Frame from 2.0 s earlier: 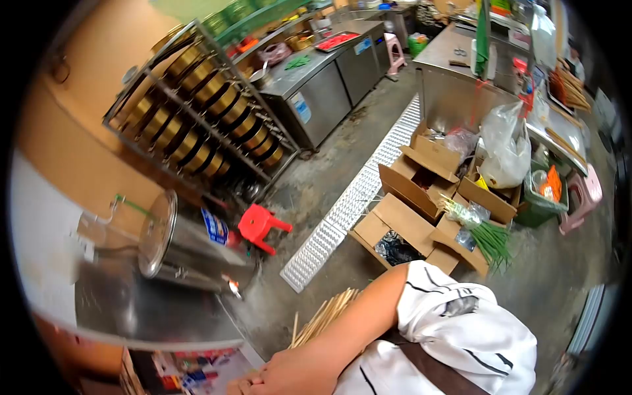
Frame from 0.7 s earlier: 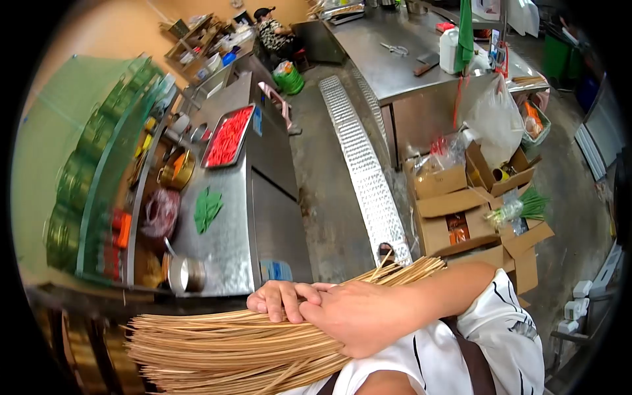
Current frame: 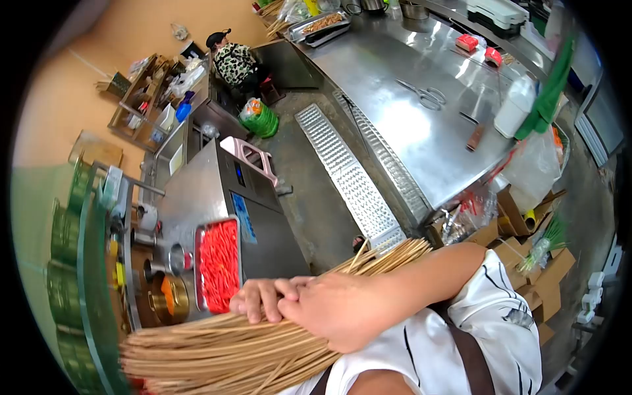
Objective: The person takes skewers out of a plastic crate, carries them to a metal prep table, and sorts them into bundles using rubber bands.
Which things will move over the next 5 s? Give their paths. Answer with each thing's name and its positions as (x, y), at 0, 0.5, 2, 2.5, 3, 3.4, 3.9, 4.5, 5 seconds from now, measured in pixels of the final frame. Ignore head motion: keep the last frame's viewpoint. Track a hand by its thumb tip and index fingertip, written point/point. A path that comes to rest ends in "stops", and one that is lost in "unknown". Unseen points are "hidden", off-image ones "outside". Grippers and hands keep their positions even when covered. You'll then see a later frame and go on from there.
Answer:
large pile of bamboo skewers: (267, 341) (249, 124) (381, 61) (386, 65) (388, 70) (383, 68) (383, 67) (385, 71) (386, 72)
left hand: (241, 309)/(251, 323) (267, 93)/(268, 90) (360, 44)/(367, 40) (337, 45)/(343, 53) (358, 45)/(357, 51) (351, 53)/(343, 50) (353, 45)/(350, 49) (337, 54)/(329, 51) (352, 46)/(353, 48)
right hand: (332, 331)/(307, 312) (289, 111)/(293, 94) (384, 55)/(401, 65) (469, 67)/(476, 64) (437, 63)/(443, 68) (422, 63)/(441, 69) (403, 59)/(422, 66) (410, 60)/(417, 64) (402, 61)/(415, 65)

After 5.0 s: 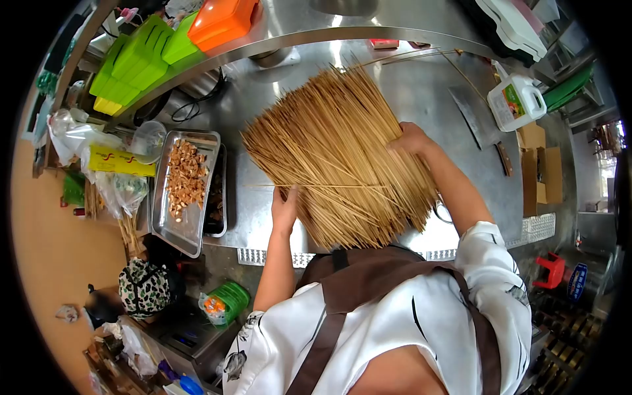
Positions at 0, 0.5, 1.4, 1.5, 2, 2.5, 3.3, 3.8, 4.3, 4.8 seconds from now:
small bundle of bamboo skewers: hidden (410, 123) (402, 87) (440, 85) (510, 132) (481, 141) (445, 165) (472, 177) (219, 234) (277, 198)
left hand: (293, 184)/(283, 179) (284, 192)/(274, 190) (445, 122)/(422, 90) (491, 127)/(478, 90) (531, 167)/(537, 144) (494, 170)/(498, 148) (459, 200)/(456, 196) (468, 232)/(466, 224) (244, 241)/(240, 241) (293, 207)/(285, 206)
right hand: (387, 147)/(392, 132) (410, 144)/(408, 130) (413, 156)/(419, 131) (428, 150)/(439, 119) (475, 157)/(487, 140) (462, 162)/(467, 144) (426, 246)/(417, 241) (498, 59)/(467, 48) (452, 186)/(453, 163) (411, 151)/(421, 143)

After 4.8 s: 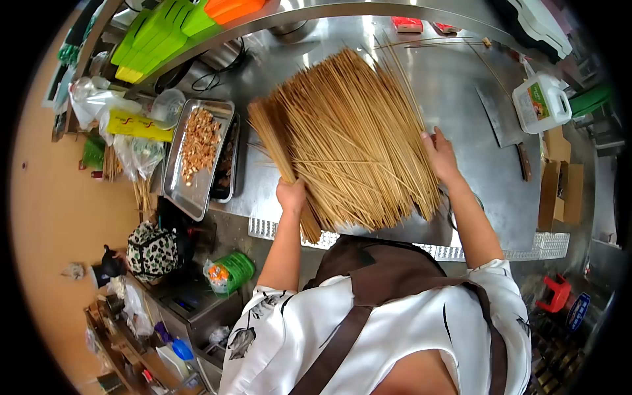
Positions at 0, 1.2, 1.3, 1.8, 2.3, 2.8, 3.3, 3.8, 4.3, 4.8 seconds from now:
large pile of bamboo skewers: (355, 143) (404, 118) stops
small bundle of bamboo skewers: (284, 170) (318, 150) (316, 153) (264, 175) (260, 161) (261, 162) (277, 162) (286, 166) (361, 160) (361, 149)
bunch of yellow rubber bands: hidden hidden hidden hidden hidden hidden hidden hidden (405, 247) (381, 190)
left hand: (299, 180)/(292, 179) (331, 149)/(331, 147) (325, 155)/(325, 151) (279, 190)/(278, 184) (275, 180)/(273, 175) (277, 186)/(275, 180) (294, 185)/(291, 180) (304, 188)/(302, 181) (367, 203)/(366, 192) (369, 194)/(369, 188)
right hand: (423, 136)/(437, 130) (371, 259)/(371, 261) (370, 257)/(372, 259) (365, 262)/(370, 257) (355, 252)/(358, 254) (363, 254)/(363, 257) (392, 271)/(393, 267) (405, 271)/(408, 269) (413, 271)/(404, 273) (396, 201)/(386, 204)

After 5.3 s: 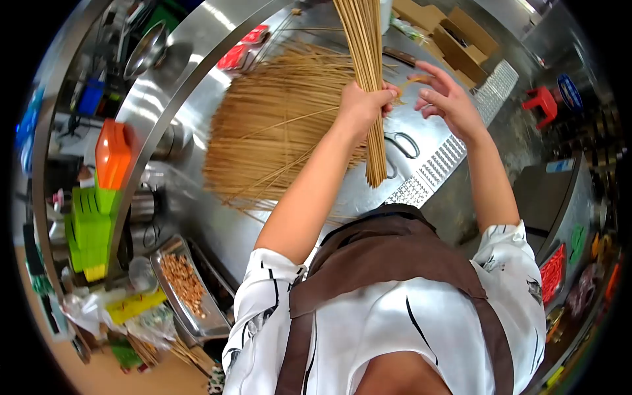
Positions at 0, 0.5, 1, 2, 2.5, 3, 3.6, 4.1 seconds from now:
small bundle of bamboo skewers: (370, 79) (396, 70) (367, 74) (217, 206) (230, 255) (189, 269) (227, 246) (217, 257)
bunch of yellow rubber bands: (401, 91) (405, 97) (367, 83) (424, 119) stops
left hand: (395, 93)/(393, 92) (419, 79)/(415, 78) (390, 81)/(382, 77) (260, 225)/(250, 226) (232, 273)/(218, 269) (184, 275)/(188, 276) (274, 281)/(261, 284) (266, 282)/(265, 287)
right hand: (424, 89)/(417, 70) (419, 90)/(413, 84) (413, 84)/(405, 82) (308, 275)/(303, 264) (254, 272)/(243, 266) (277, 281)/(278, 274) (264, 266)/(266, 270) (248, 263)/(255, 271)

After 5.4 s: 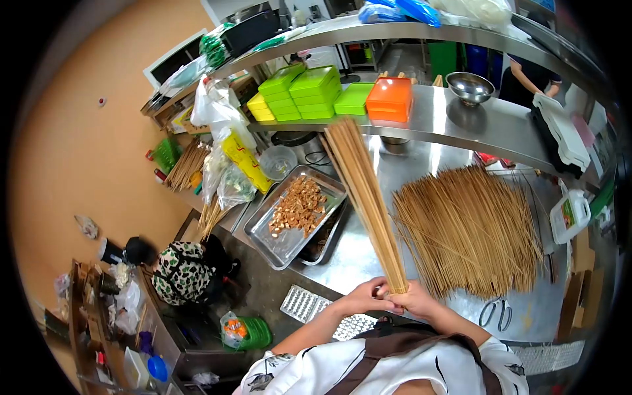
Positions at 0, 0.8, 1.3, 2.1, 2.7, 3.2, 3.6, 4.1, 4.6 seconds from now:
small bundle of bamboo skewers: (373, 217) (346, 232) (316, 234) (375, 226) (341, 241) (367, 238) (347, 240) stops
yellow rubber band: hidden (407, 275) (409, 239) (399, 266) (389, 260) hidden hidden hidden hidden
left hand: (392, 303)/(397, 282) (386, 277)/(386, 275) (397, 259)/(389, 250) (393, 287)/(385, 281) (388, 250)/(387, 248) (360, 285)/(350, 285) (353, 276)/(337, 271) (408, 257)/(400, 257) (428, 237)/(423, 242)
right hand: (389, 297)/(385, 293) (449, 279)/(447, 288) (423, 251)/(425, 229) (420, 270)/(414, 257) (395, 266)/(384, 256) (434, 271)/(453, 240) (408, 271)/(430, 241) (419, 266)/(437, 241) (410, 262)/(423, 244)

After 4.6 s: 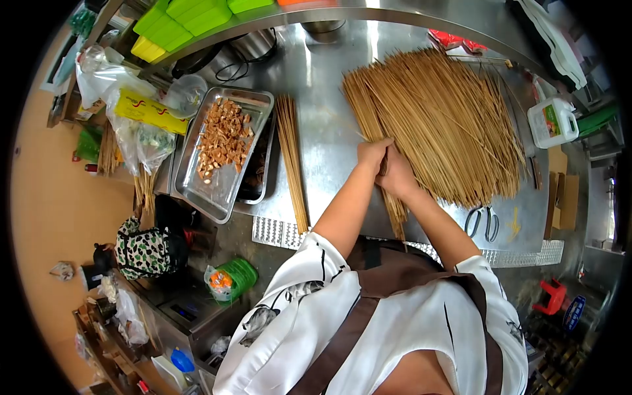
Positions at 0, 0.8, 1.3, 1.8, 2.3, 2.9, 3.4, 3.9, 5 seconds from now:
small bundle of bamboo skewers: (378, 153) (342, 159) (339, 157) (305, 94) (335, 157) (349, 150) (383, 170) (426, 200) (375, 209)
yellow rubber band: hidden hidden hidden hidden hidden hidden hidden (514, 236) (417, 235)
left hand: (389, 139)/(383, 145) (353, 150)/(352, 152) (351, 147)/(351, 146) (359, 128)/(341, 116) (376, 167)/(348, 133) (372, 168)/(359, 155) (388, 206)/(394, 196) (431, 216)/(428, 217) (403, 232)/(397, 228)
right hand: (372, 174)/(384, 149) (394, 151)/(397, 141) (378, 168)/(379, 160) (344, 178)/(351, 140) (338, 174)/(337, 155) (343, 179)/(342, 151) (365, 233)/(364, 239) (508, 238)/(513, 241) (422, 251)/(418, 243)

